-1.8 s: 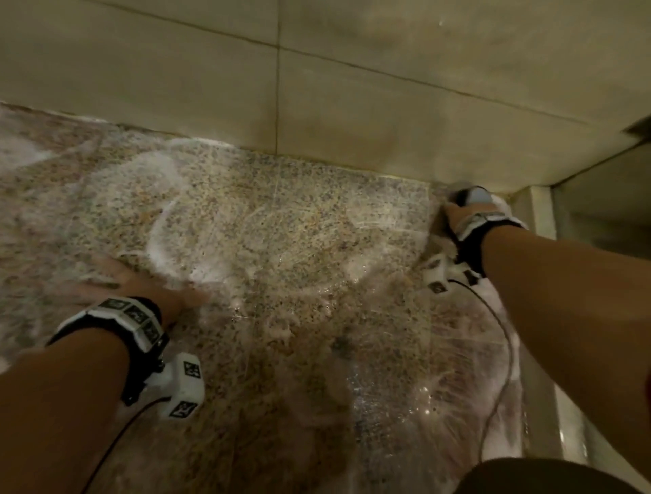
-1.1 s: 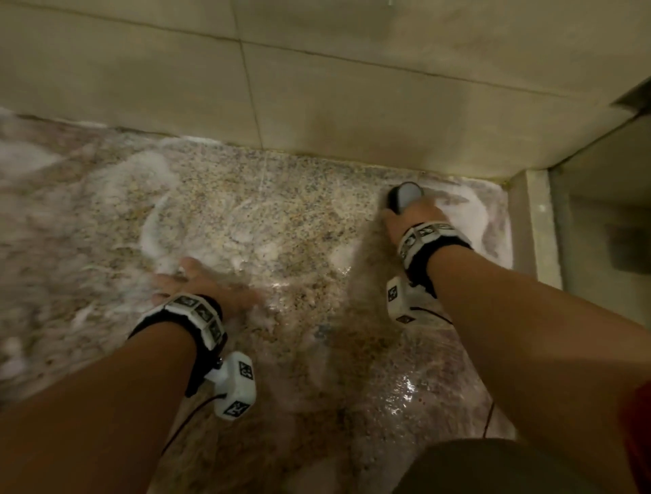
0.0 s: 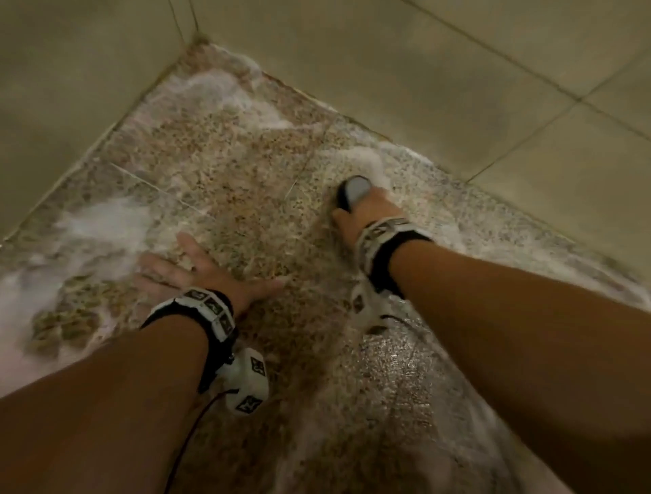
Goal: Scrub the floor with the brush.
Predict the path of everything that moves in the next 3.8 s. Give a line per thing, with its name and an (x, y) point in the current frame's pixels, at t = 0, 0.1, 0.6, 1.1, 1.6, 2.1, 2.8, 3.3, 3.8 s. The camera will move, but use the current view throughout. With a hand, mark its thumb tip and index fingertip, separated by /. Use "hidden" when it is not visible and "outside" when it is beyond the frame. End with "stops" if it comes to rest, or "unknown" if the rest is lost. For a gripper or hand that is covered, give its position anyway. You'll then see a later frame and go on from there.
dark blue and grey scrub brush: (354, 195) (302, 208) (338, 218) (434, 243) (328, 203) (270, 213) (310, 173) (185, 210) (174, 196)
left hand: (291, 277)/(183, 235) (291, 275)/(180, 234) (288, 269)/(178, 233) (290, 277)/(180, 232) (287, 269)/(178, 232) (285, 267)/(174, 231) (256, 272)/(150, 229) (208, 243)/(102, 216) (219, 224)/(99, 214)
right hand: (334, 211)/(358, 195) (290, 228)/(324, 200) (322, 235)/(357, 220) (403, 253)/(448, 249) (318, 219)/(352, 193) (262, 234)/(289, 198) (302, 194)/(325, 165) (187, 231)/(201, 196) (176, 215)/(188, 177)

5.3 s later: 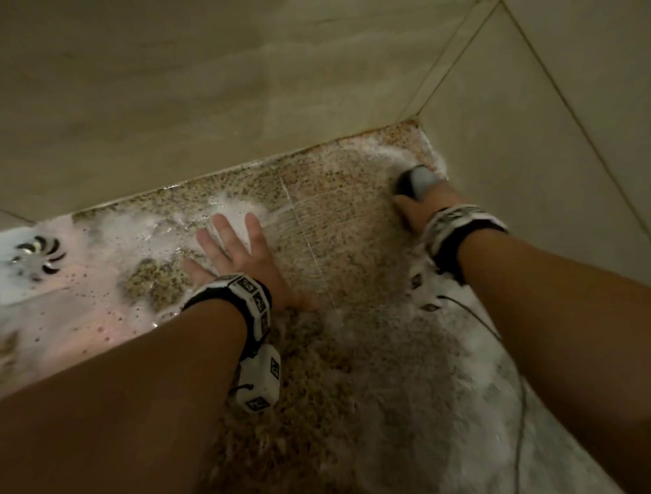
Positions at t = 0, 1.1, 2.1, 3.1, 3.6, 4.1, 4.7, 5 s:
dark blue and grey scrub brush: (416, 184) (305, 158) (458, 205) (421, 134) (310, 154) (406, 121) (338, 148) (272, 165)
left hand: (325, 298)/(243, 215) (323, 299)/(241, 214) (330, 302)/(245, 212) (335, 274)/(241, 203) (339, 271)/(245, 199) (335, 273)/(241, 202) (319, 276)/(243, 206) (246, 298)/(147, 232)
right hand: (395, 196)/(424, 182) (291, 175)/(312, 157) (437, 211)/(470, 218) (407, 141)/(431, 128) (304, 172)/(327, 160) (382, 137)/(400, 130) (322, 170)/(333, 156) (268, 181)/(290, 164)

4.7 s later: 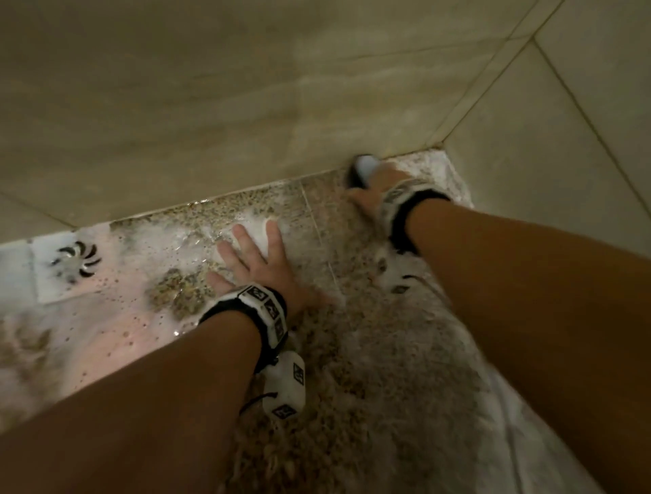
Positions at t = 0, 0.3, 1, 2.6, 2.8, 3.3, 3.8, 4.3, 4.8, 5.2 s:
dark blue and grey scrub brush: (364, 172) (299, 185) (282, 190) (544, 351) (436, 296) (576, 409) (535, 415) (279, 402) (275, 441) (262, 453)
left hand: (339, 296)/(269, 223) (265, 313)/(178, 243) (249, 338)/(147, 275) (344, 297)/(262, 263) unknown
right hand: (347, 192)/(358, 178) (294, 200)/(316, 184) (269, 210)/(300, 181) (513, 346)/(543, 347) (417, 309)/(456, 299) (543, 404)/(561, 408) (503, 412)/(554, 433) (268, 428)/(308, 381) (265, 473)/(305, 428) (244, 484)/(294, 452)

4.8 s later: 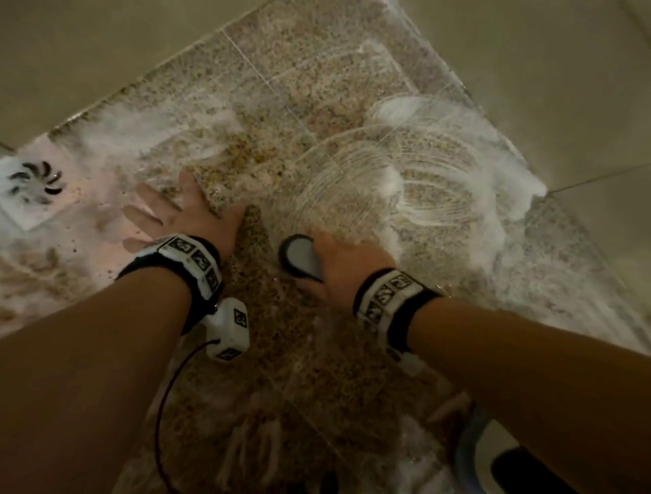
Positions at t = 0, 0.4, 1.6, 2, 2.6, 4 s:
dark blue and grey scrub brush: (301, 258) (294, 269) (189, 345) (173, 398) (121, 370) (111, 273)
left hand: (245, 200)/(186, 172) (247, 210)/(185, 172) (92, 362)/(54, 364) (106, 429)/(92, 431) (67, 408)/(37, 425) (87, 360)/(29, 412)
right hand: (303, 277)/(321, 243) (290, 290)/(319, 261) (200, 355)/(192, 314) (191, 405)/(176, 365) (141, 376)/(105, 336) (133, 292)/(103, 245)

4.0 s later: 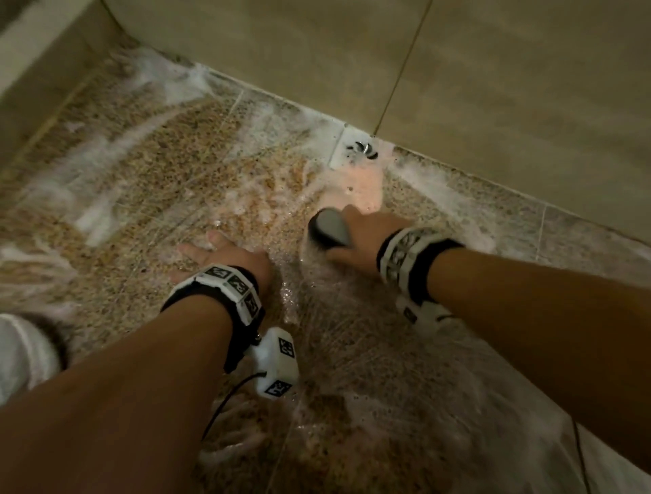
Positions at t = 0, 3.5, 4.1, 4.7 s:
dark blue and grey scrub brush: (331, 229) outside (390, 374) (277, 239)
left hand: (257, 245)/(208, 228) (345, 335)/(380, 282) (322, 263)/(309, 236) (233, 260)/(162, 201)
right hand: (326, 251)/(346, 214) outside (366, 381)/(415, 376) (270, 259)/(298, 224)

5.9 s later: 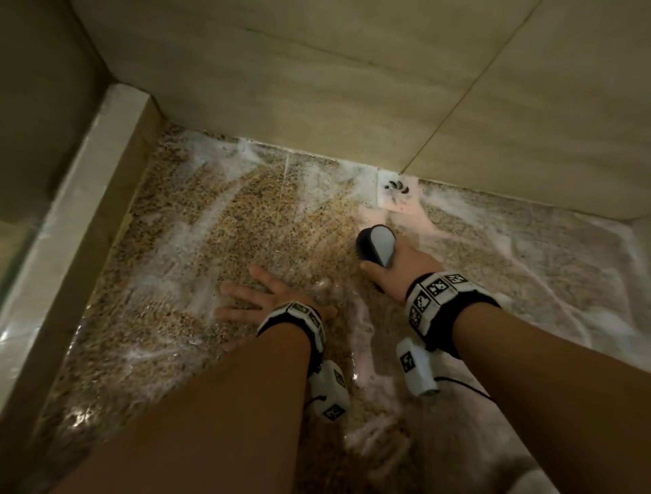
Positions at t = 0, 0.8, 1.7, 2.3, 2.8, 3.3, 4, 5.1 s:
dark blue and grey scrub brush: (376, 247) (310, 180) (346, 224) (395, 191) (428, 189) (344, 182) (337, 165) (278, 200)
left hand: (343, 296)/(246, 271) (245, 275)/(131, 254) (249, 279)/(135, 254) (343, 283)/(271, 243) (364, 263)/(299, 231) (295, 262)/(224, 230) (294, 263)/(198, 236) (293, 262)/(196, 237)
right hand: (362, 263)/(394, 242) (289, 193)/(312, 183) (340, 242)/(356, 211) (392, 209)/(411, 181) (419, 203)/(436, 181) (335, 193)/(358, 176) (327, 181)/(352, 166) (271, 217)/(291, 191)

